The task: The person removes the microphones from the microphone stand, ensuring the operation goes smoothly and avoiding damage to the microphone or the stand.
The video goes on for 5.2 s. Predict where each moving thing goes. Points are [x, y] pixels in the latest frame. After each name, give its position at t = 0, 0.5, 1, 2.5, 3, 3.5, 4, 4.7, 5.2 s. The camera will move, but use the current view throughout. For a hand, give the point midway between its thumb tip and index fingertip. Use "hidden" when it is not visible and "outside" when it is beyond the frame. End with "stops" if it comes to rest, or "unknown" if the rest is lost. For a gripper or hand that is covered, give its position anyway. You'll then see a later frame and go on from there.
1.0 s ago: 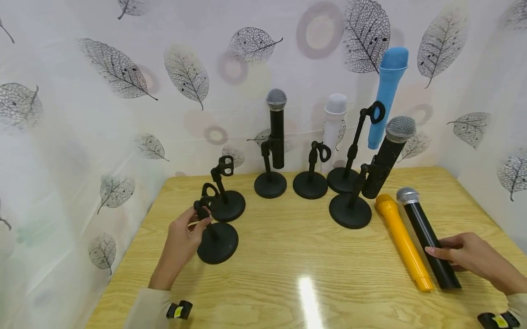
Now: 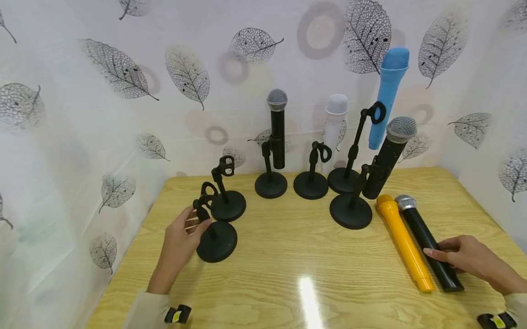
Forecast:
black microphone stand with slotted clip: [269, 172] [269, 172] [269, 172] [270, 173] [271, 179] [274, 188] [280, 201] [286, 215] [290, 223]
matte black microphone with silver head: [278, 129] [278, 129] [278, 129] [278, 129] [280, 133] [283, 142] [291, 155] [302, 169] [307, 176]
left hand: [205, 214] [221, 240] [270, 228] [268, 160] [274, 171] [278, 179] [283, 194] [291, 209] [295, 219]

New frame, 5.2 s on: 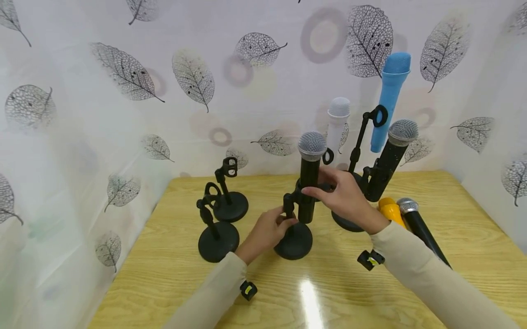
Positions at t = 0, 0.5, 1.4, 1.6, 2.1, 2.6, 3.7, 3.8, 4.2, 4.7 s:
left hand: [297, 220] [295, 203] [301, 200] stops

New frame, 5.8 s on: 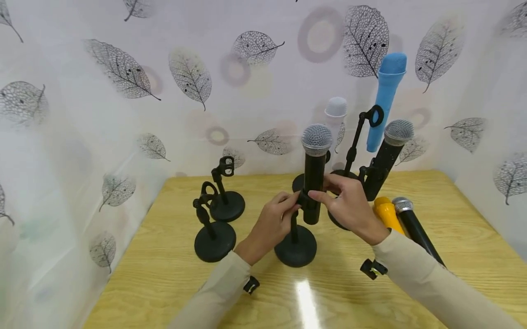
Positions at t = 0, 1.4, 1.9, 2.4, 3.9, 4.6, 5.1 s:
matte black microphone with silver head: [314, 175] [313, 165] [314, 166] [313, 161] [314, 160] [312, 153] [318, 142]
right hand: [310, 187] [310, 184] [309, 188] [309, 185] [310, 183] [309, 176] [313, 167]

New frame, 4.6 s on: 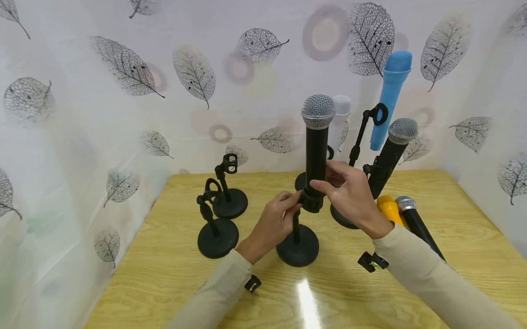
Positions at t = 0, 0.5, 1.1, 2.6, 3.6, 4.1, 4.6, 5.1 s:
black microphone stand with slotted clip: [296, 228] [296, 230] [296, 230] [298, 229] [287, 211] [280, 200] [276, 191] [273, 187]
matte black microphone with silver head: [316, 152] [322, 140] [325, 137] [387, 145] [449, 192] [449, 208] [448, 226] [450, 238]
left hand: [303, 199] [303, 199] [304, 199] [303, 220] [289, 201] [282, 189] [277, 181] [275, 175]
right hand: [313, 174] [316, 165] [317, 160] [383, 167] [453, 202] [460, 216] [457, 230] [455, 243]

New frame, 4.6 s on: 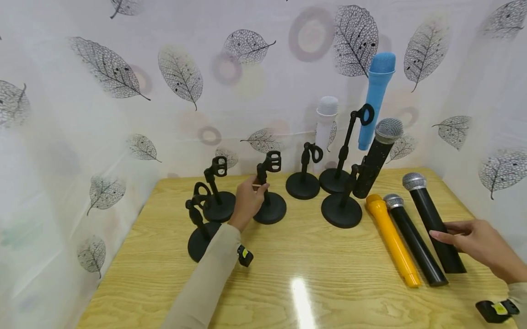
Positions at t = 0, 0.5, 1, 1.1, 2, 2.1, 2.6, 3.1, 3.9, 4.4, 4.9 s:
matte black microphone with silver head: [433, 222] [434, 232] [433, 233] [432, 233] [434, 238] stops
black microphone stand with ring clip: [345, 196] [345, 196] [345, 196] [345, 196] [345, 196] [345, 196] [345, 196] [347, 198] [333, 215] [318, 225] [303, 232]
glittery black microphone with silver head: [375, 159] [375, 159] [375, 159] [375, 159] [375, 159] [375, 159] [375, 159] [375, 159] [363, 176] [348, 187] [329, 197]
left hand: [267, 182] [265, 177] [262, 174] [262, 174] [298, 199] [311, 198] [347, 183] [355, 183] [340, 197] [327, 208] [310, 220]
right hand: [442, 226] [440, 238] [438, 243] [438, 243] [442, 229] [439, 224] [404, 207] [386, 197] [366, 177] [345, 180] [327, 194]

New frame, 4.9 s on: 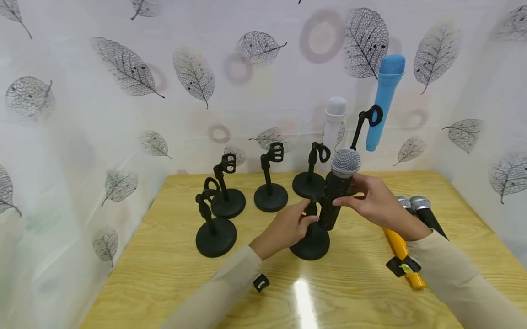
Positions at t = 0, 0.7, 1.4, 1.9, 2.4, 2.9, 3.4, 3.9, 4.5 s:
black microphone stand with ring clip: [310, 225] [295, 227] stops
glittery black microphone with silver head: [337, 190] [318, 192] [317, 186] [317, 185] [319, 179] [317, 177] [320, 168] [325, 157] [330, 150]
left hand: [316, 218] [303, 214] stops
right hand: [334, 193] [316, 196] [318, 195] [317, 198] [318, 196] [318, 196] [320, 188] [323, 182] [326, 174]

